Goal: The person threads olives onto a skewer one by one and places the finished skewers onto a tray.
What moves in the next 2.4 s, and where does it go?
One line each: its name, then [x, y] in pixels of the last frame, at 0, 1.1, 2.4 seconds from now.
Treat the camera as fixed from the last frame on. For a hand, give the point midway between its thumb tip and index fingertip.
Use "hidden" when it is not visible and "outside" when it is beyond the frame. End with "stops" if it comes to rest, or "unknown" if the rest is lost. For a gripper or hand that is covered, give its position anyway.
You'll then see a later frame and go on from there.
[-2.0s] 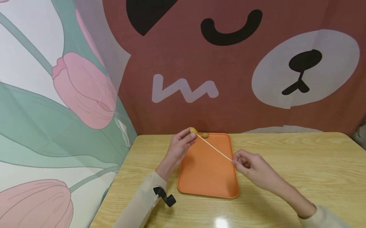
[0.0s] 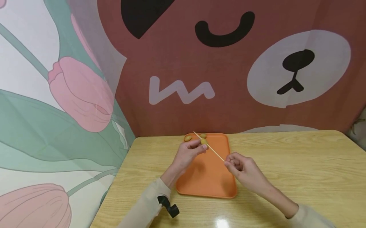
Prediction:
wooden skewer: [214, 152] [213, 151] [222, 138]
yellow-green olive: [204, 142] [215, 152] [229, 147]
left hand: [209, 145] [221, 158] [207, 138]
right hand: [227, 165] [227, 164] [235, 153]

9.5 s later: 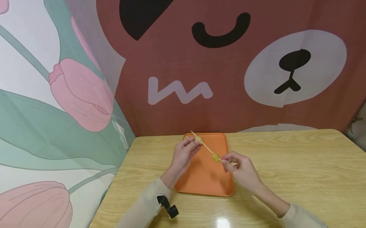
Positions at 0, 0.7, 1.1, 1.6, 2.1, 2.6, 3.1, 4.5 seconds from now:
wooden skewer: [209, 150] [210, 150] [211, 150] [209, 146] [213, 141] [222, 131] [222, 132] [220, 136]
yellow-green olive: [216, 158] [217, 157] [217, 157] [216, 153] [219, 149] [228, 140] [229, 140] [227, 144]
yellow-green olive: [198, 139] [202, 143] [205, 146] [206, 144] [209, 140] [218, 130] [219, 131] [217, 134]
left hand: [199, 140] [205, 144] [207, 147] [207, 144] [203, 138] [190, 131] [189, 135] [191, 134]
right hand: [223, 162] [223, 161] [224, 161] [224, 157] [227, 154] [236, 146] [237, 145] [236, 148]

